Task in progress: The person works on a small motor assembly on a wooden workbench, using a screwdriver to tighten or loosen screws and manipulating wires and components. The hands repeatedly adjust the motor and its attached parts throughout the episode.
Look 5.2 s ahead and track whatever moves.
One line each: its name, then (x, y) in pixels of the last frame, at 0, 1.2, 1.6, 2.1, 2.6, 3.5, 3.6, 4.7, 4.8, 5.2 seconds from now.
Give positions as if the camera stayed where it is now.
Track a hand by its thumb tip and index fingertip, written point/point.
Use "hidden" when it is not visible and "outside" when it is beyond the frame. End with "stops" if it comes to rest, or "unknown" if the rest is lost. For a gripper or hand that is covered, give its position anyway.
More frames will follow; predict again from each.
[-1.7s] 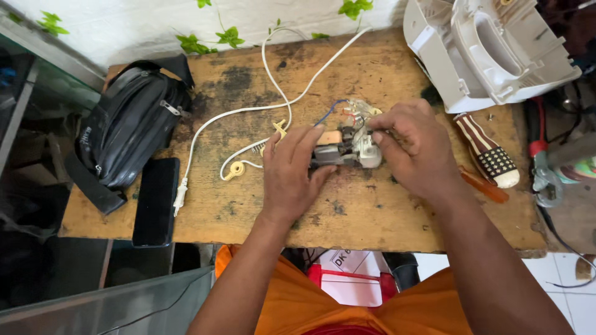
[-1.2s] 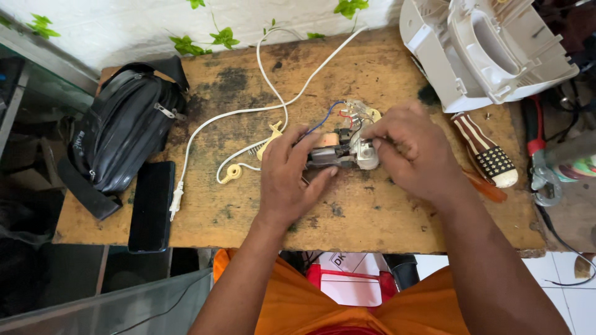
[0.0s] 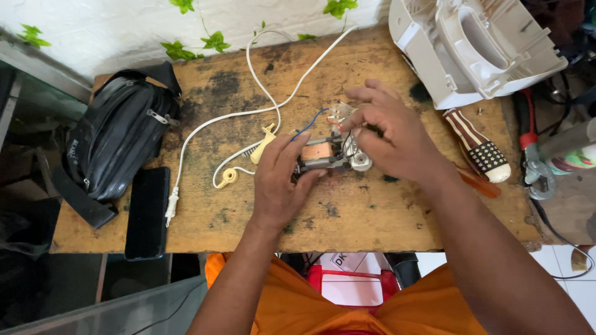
small electric motor assembly with wired switch: (331, 153) (331, 152) (330, 151) (331, 145) (329, 141) (323, 135) stops
left hand: (325, 170)/(305, 135) (323, 166)/(309, 135) (324, 168)/(307, 132) (322, 159)/(312, 127) (318, 149)/(310, 122) (315, 141)/(307, 113) (313, 140)/(309, 113) (329, 153)/(311, 112) stops
right hand: (357, 131)/(348, 127) (355, 146)/(343, 133) (352, 156)/(354, 151) (355, 141)/(355, 142) (347, 133)/(347, 130) (341, 126)/(341, 126) stops

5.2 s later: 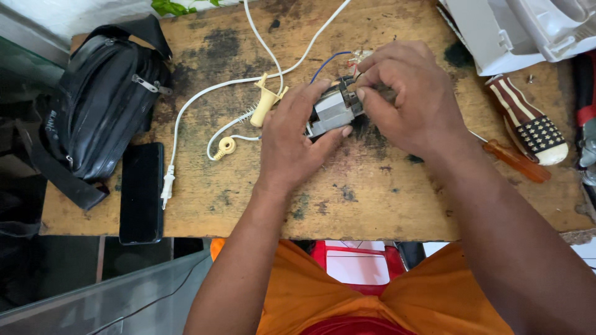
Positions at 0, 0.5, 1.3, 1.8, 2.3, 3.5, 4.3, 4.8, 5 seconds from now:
left hand: (347, 128)/(329, 83) (348, 129)/(329, 85) (344, 130)/(328, 90) (337, 133)/(327, 89) (341, 132)/(331, 86) (343, 136)/(326, 90) (344, 134)/(325, 90) (348, 131)/(329, 94) (349, 132)/(328, 96)
right hand: (365, 92)/(363, 89) (369, 83)/(368, 82) (374, 87)/(376, 83) (386, 99)/(382, 93) (376, 105)/(377, 106) (384, 79)/(383, 82) (390, 93)/(380, 88) (374, 108)/(373, 107) (372, 116)/(375, 108)

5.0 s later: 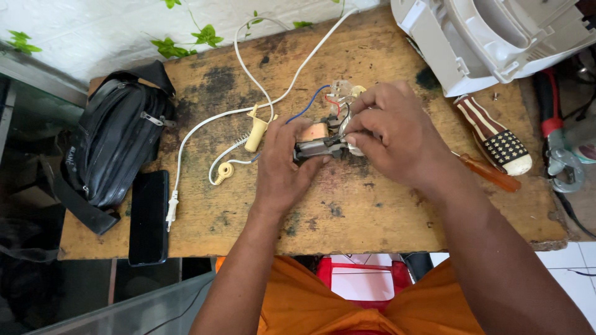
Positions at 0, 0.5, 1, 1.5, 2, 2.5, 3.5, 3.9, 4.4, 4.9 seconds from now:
left hand: (328, 154)/(309, 123) (329, 153)/(310, 122) (332, 158)/(308, 122) (331, 155)/(311, 115) (332, 139)/(330, 110) (334, 144)/(331, 99) (329, 150)/(319, 131) (313, 157)/(310, 134) (317, 149)/(311, 145) (330, 150)/(317, 134)
right hand: (350, 139)/(352, 132) (353, 117)/(352, 115) (358, 117)/(359, 116) (377, 96)/(375, 96) (387, 86)/(381, 87) (373, 81)/(364, 72) (359, 159)/(378, 165) (352, 170)/(352, 157) (348, 179)/(327, 152) (402, 105)/(379, 100)

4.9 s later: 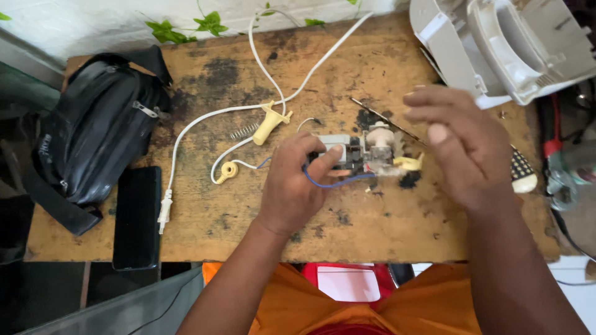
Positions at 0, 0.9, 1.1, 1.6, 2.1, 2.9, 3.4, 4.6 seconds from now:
left hand: (350, 163)/(342, 148) (334, 164)/(332, 148) (330, 169)/(333, 149) (328, 169)/(335, 151) (327, 169)/(334, 147) (345, 183)/(360, 168) (338, 177)/(334, 168) (338, 180)/(327, 178)
right hand: (435, 126)/(408, 117) (399, 189)/(396, 178) (433, 148)/(424, 142) (403, 180)/(389, 169) (408, 199)/(407, 190) (418, 158)/(403, 150) (406, 189)/(400, 189) (367, 166)/(368, 164)

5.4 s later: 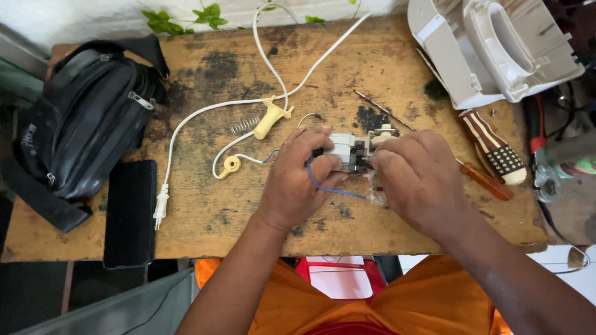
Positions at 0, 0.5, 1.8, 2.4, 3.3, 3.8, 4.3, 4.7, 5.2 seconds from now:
left hand: (343, 170)/(335, 167) (350, 171)/(339, 165) (343, 163)/(351, 158) (341, 166)/(338, 151) (341, 169)/(337, 145) (342, 167)/(336, 146) (343, 170)/(344, 147) stops
right hand: (379, 158)/(375, 161) (373, 150)/(387, 170) (379, 157)/(373, 151) (387, 160)/(380, 154) (378, 157)/(380, 162) (375, 159)/(380, 158) (368, 159)/(376, 159) (369, 155)/(377, 156) (365, 155)/(366, 153)

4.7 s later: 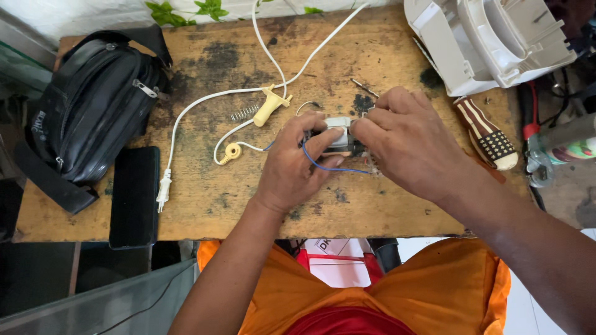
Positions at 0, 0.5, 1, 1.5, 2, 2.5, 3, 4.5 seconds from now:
right hand: (364, 140)/(372, 141) (361, 141)/(361, 139) (369, 140)/(368, 145) (363, 134)/(364, 140) (364, 140)/(366, 140) (355, 138)/(363, 137) (352, 139)/(364, 139) (361, 140)/(364, 149)

